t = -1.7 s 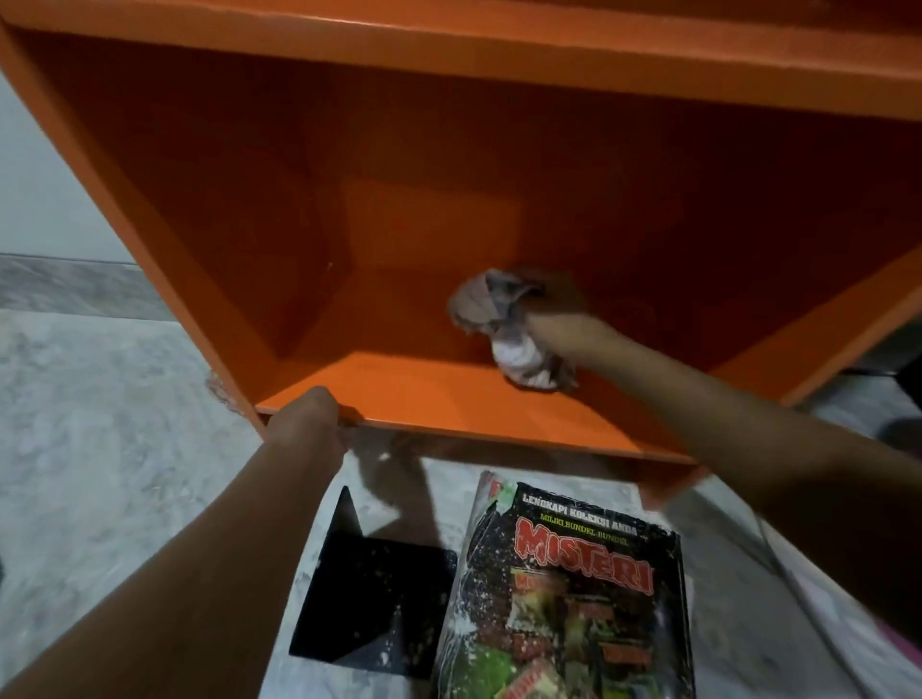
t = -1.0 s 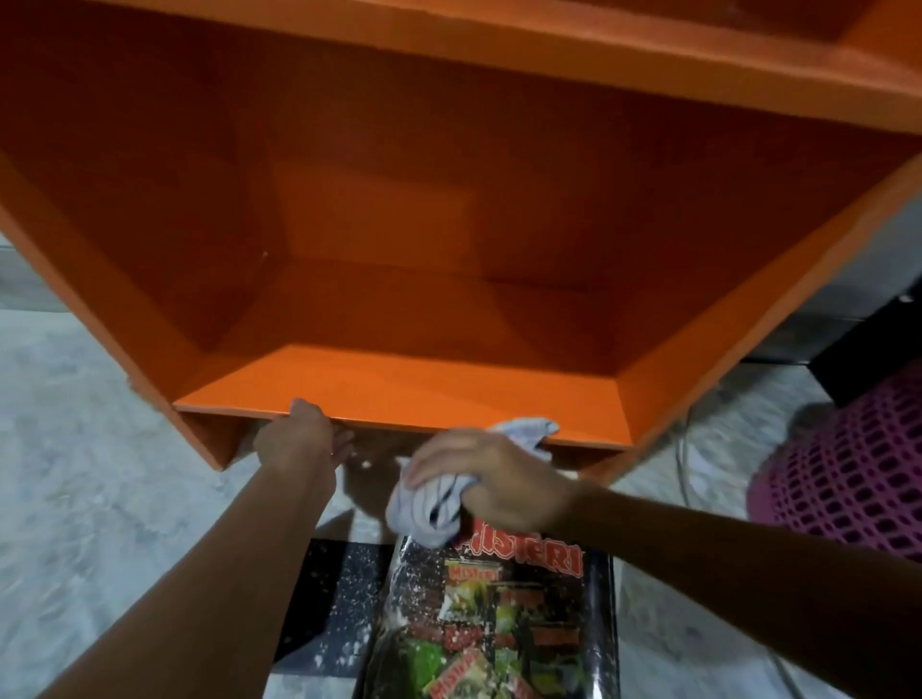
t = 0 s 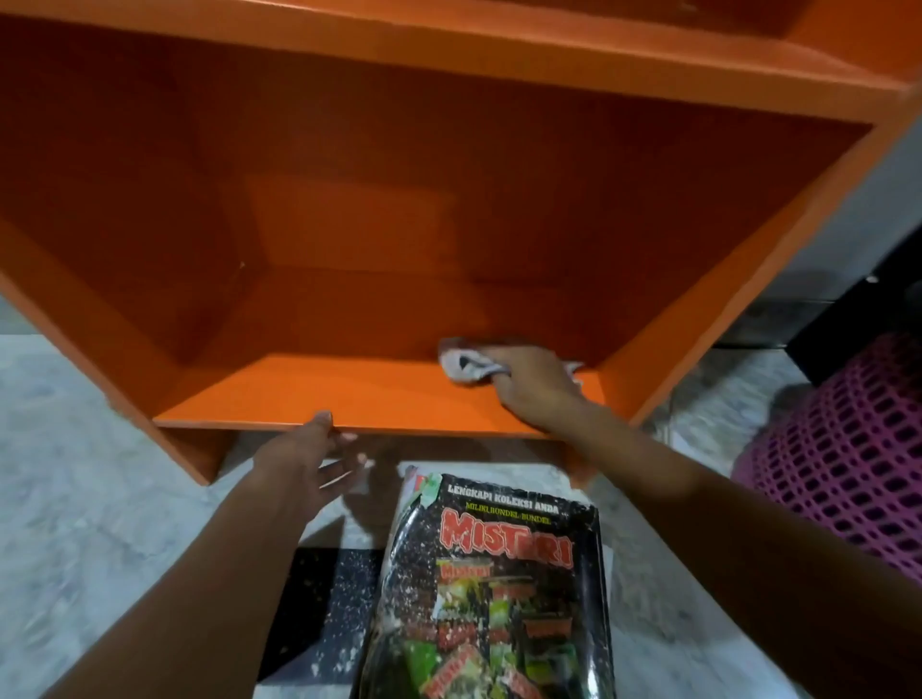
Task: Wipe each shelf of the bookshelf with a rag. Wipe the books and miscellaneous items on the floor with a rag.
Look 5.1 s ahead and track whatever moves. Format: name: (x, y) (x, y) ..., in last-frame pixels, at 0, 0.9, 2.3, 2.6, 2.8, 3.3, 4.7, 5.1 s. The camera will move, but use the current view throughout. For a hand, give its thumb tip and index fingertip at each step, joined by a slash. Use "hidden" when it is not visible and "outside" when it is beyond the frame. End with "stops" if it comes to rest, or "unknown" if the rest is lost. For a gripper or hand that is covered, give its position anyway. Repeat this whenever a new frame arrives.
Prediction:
white-blue checked rag: (475, 365) (551, 423) hidden (598, 506) (554, 533) (519, 669) (428, 606) (482, 520)
Misteri magazine: (487, 613) (487, 613) (487, 613) (487, 613) (483, 644) (466, 659) (480, 637) (478, 641)
left hand: (333, 412)/(344, 427) (374, 425)/(376, 430) unknown
right hand: (499, 374)/(471, 346) (587, 445)/(565, 385) unknown

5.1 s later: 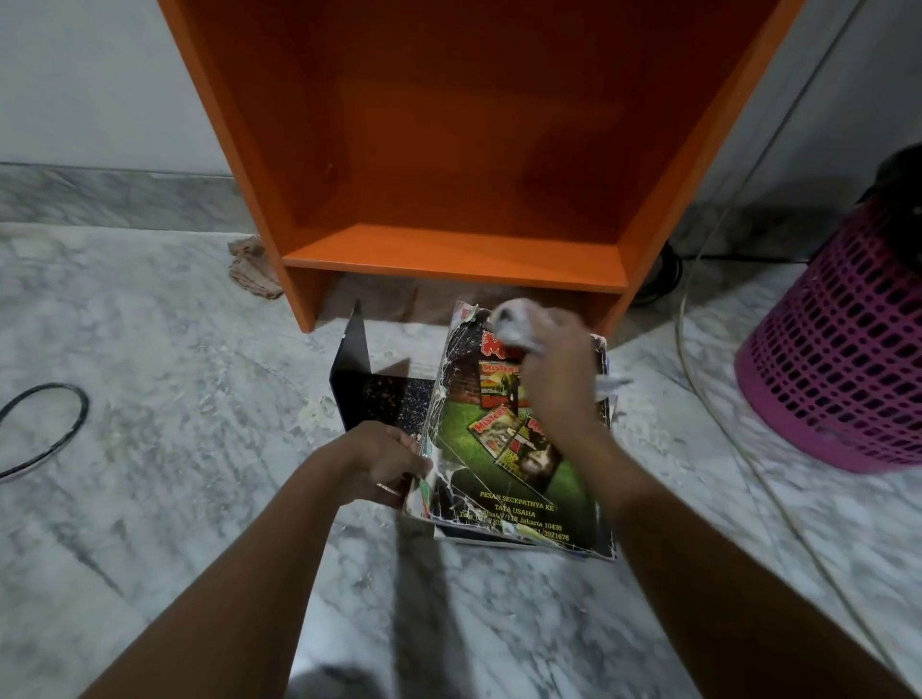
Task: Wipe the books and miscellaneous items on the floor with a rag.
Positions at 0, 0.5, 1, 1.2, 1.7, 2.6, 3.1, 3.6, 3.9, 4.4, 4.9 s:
white-blue checked rag: (519, 326) (621, 324) (635, 421) (544, 366) (566, 311) (510, 346) (577, 357) (555, 388) (572, 366) (649, 397) (535, 380)
Misteri magazine: (511, 432) (520, 428) (521, 433) (517, 436) (519, 436) (506, 449) (512, 448) (505, 445) (476, 345) (507, 431) (499, 450)
left hand: (429, 470)/(415, 461) (429, 474)/(416, 466) (434, 488)/(424, 476) (428, 485)/(422, 478) (428, 487)/(421, 481) (474, 311)/(447, 332) (455, 322)/(439, 350) (456, 377)/(456, 387) (494, 254)/(488, 262) (631, 460)/(616, 425) (430, 400)/(414, 399)
right hand: (540, 352)/(530, 304) (630, 344)/(630, 325) (655, 438)/(656, 411) (565, 388)/(549, 346) (587, 320)/(581, 308) (527, 369)/(508, 324) (585, 386)/(593, 341) (566, 422)/(562, 373) (588, 385)/(579, 347) (648, 379)/(637, 366) (548, 406)/(553, 341)

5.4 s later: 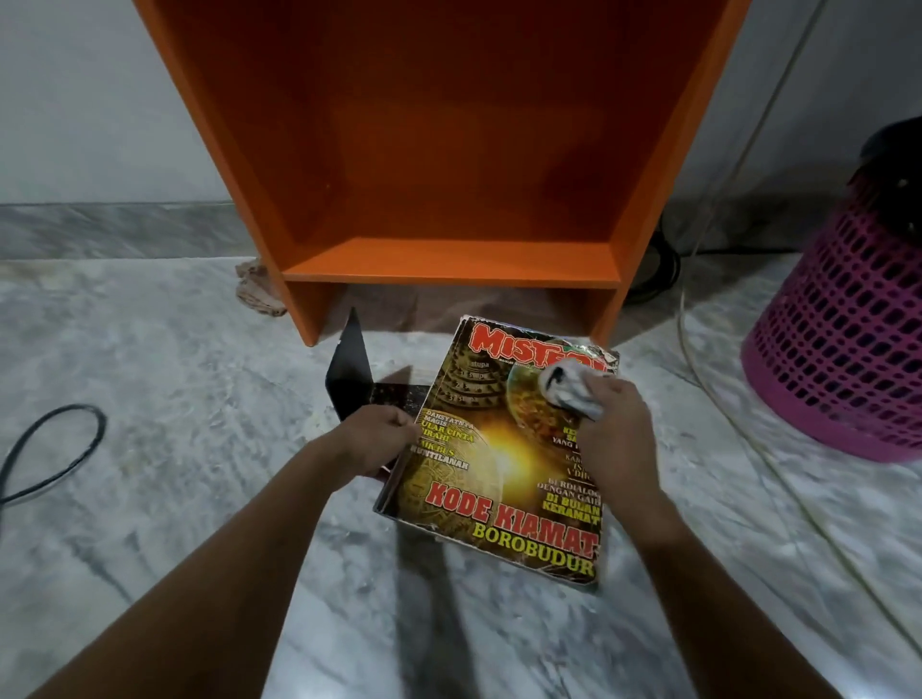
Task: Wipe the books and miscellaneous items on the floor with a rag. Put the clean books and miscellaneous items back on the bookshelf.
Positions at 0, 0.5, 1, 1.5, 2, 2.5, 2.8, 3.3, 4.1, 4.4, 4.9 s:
white-blue checked rag: (571, 386) (495, 341) (479, 435) (509, 458) (533, 362) (539, 386) (592, 317) outside outside outside outside
Misteri magazine: (504, 450) (504, 460) (507, 444) (494, 435) (493, 447) (509, 446) (492, 376) outside outside outside outside
left hand: (417, 424)/(419, 443) (428, 433)/(418, 445) (424, 438)/(421, 445) (421, 422)/(416, 429) (419, 408)/(410, 418) (476, 413)/(476, 414) (471, 326)/(480, 321) outside outside outside outside
right hand: (598, 418)/(587, 367) (495, 357)/(469, 317) (494, 465)/(477, 403) (519, 498)/(502, 434) (561, 377)/(544, 347) (540, 406)/(537, 363) (599, 341)/(597, 287) outside outside outside outside

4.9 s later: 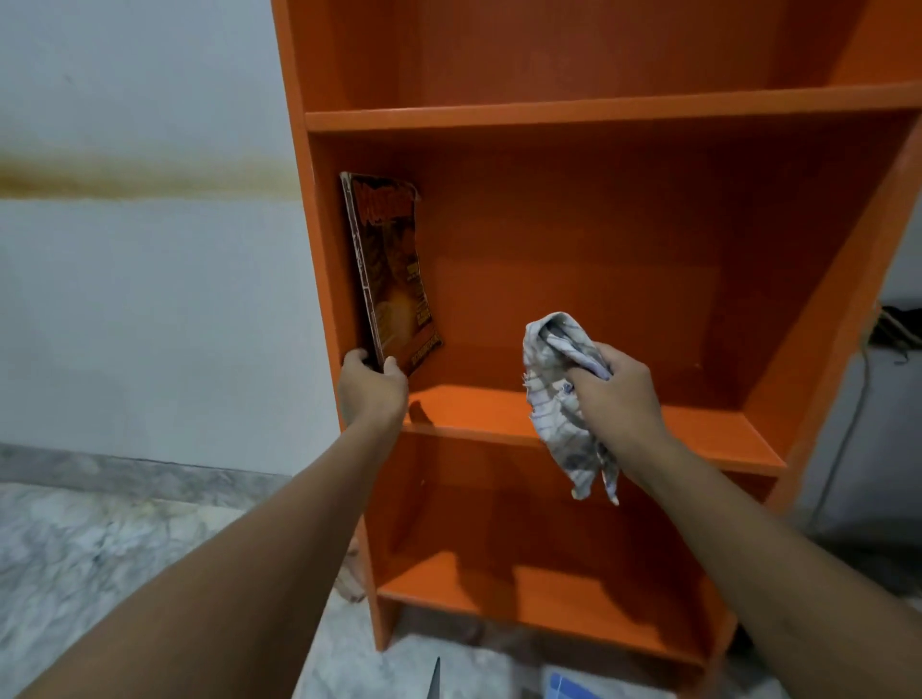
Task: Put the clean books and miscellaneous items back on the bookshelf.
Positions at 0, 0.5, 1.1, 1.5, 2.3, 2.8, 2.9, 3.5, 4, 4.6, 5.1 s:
white-blue checked rag: (565, 401) outside outside outside outside outside outside outside outside outside outside
Misteri magazine: (392, 277) (403, 369) hidden hidden hidden hidden hidden hidden hidden hidden hidden
blue math textbook: (571, 687) (571, 687) outside outside outside outside outside outside outside outside outside
left hand: (387, 355)/(361, 348) (527, 682)/(503, 651) outside outside outside outside outside outside outside outside outside
right hand: (577, 376)/(553, 365) outside outside outside outside outside outside outside outside outside outside

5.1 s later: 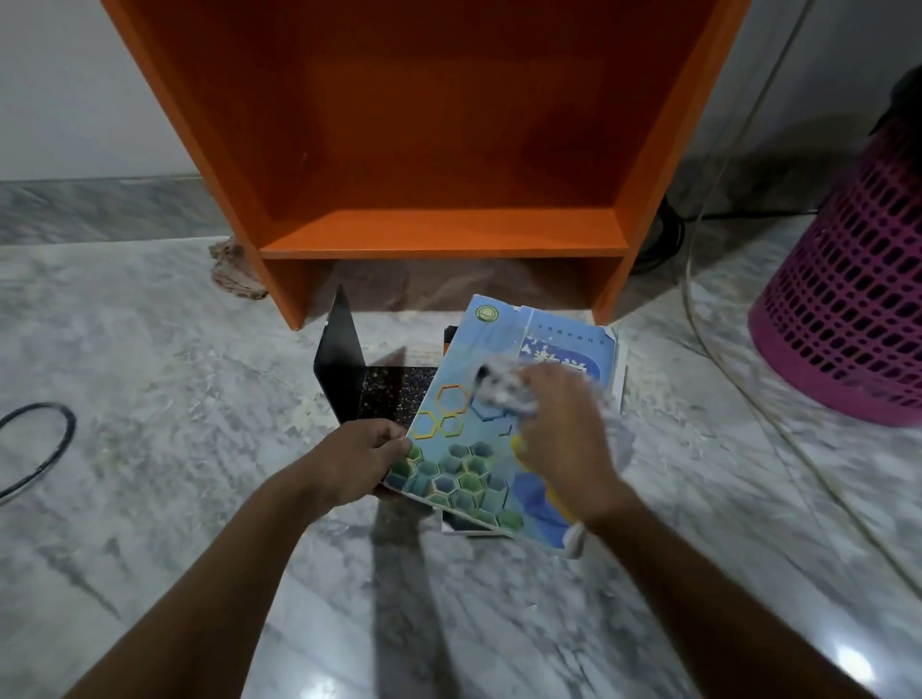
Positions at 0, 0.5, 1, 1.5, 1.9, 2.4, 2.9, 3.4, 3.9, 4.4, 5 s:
white-blue checked rag: (516, 392) (424, 394) (576, 295) (490, 315) (479, 381) (531, 400) (451, 350) (534, 336) (520, 401) (520, 374) (516, 352)
blue math textbook: (501, 425) (513, 422) (510, 422) (511, 425) (507, 429) (512, 427) (513, 428) (516, 430) (512, 433) (514, 430) (531, 428)
left hand: (407, 440)/(411, 459) (423, 438)/(422, 450) (426, 441)/(415, 455) (426, 447)/(419, 459) (392, 408)/(420, 450) (443, 431)/(443, 454) (439, 432)/(434, 459) (442, 438)/(436, 459) (444, 432)/(437, 453) (457, 415)/(435, 430) (496, 406)/(501, 397)
right hand: (541, 420)/(520, 379) (454, 412)/(420, 373) (604, 309)/(591, 299) (521, 336)/(503, 303) (500, 404)/(478, 361) (555, 430)/(535, 388) (473, 359)/(450, 328) (543, 340)/(559, 297) (520, 415)/(488, 321) (545, 341)/(532, 302) (524, 364)/(514, 327)

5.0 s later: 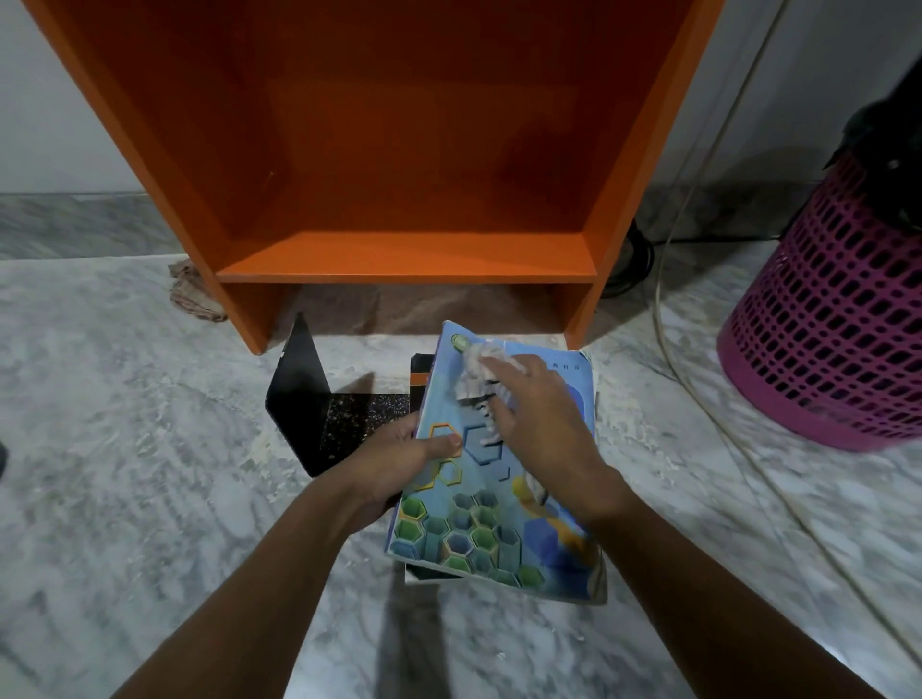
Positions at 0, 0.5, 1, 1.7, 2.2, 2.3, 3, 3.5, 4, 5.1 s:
white-blue checked rag: (484, 382) (526, 261) outside outside outside outside (471, 260) (496, 465) (521, 353) (467, 333)
blue math textbook: (497, 464) (430, 350) hidden outside outside outside outside hidden hidden hidden
black Cyber Law book: (424, 389) (424, 389) (424, 389) (424, 389) (424, 389) (424, 389) (424, 389) (479, 463) (496, 463) (497, 467)
left hand: (461, 440)/(468, 429) (414, 276)/(434, 269) unknown
right hand: (492, 394)/(482, 355) (512, 214)/(515, 158) unknown

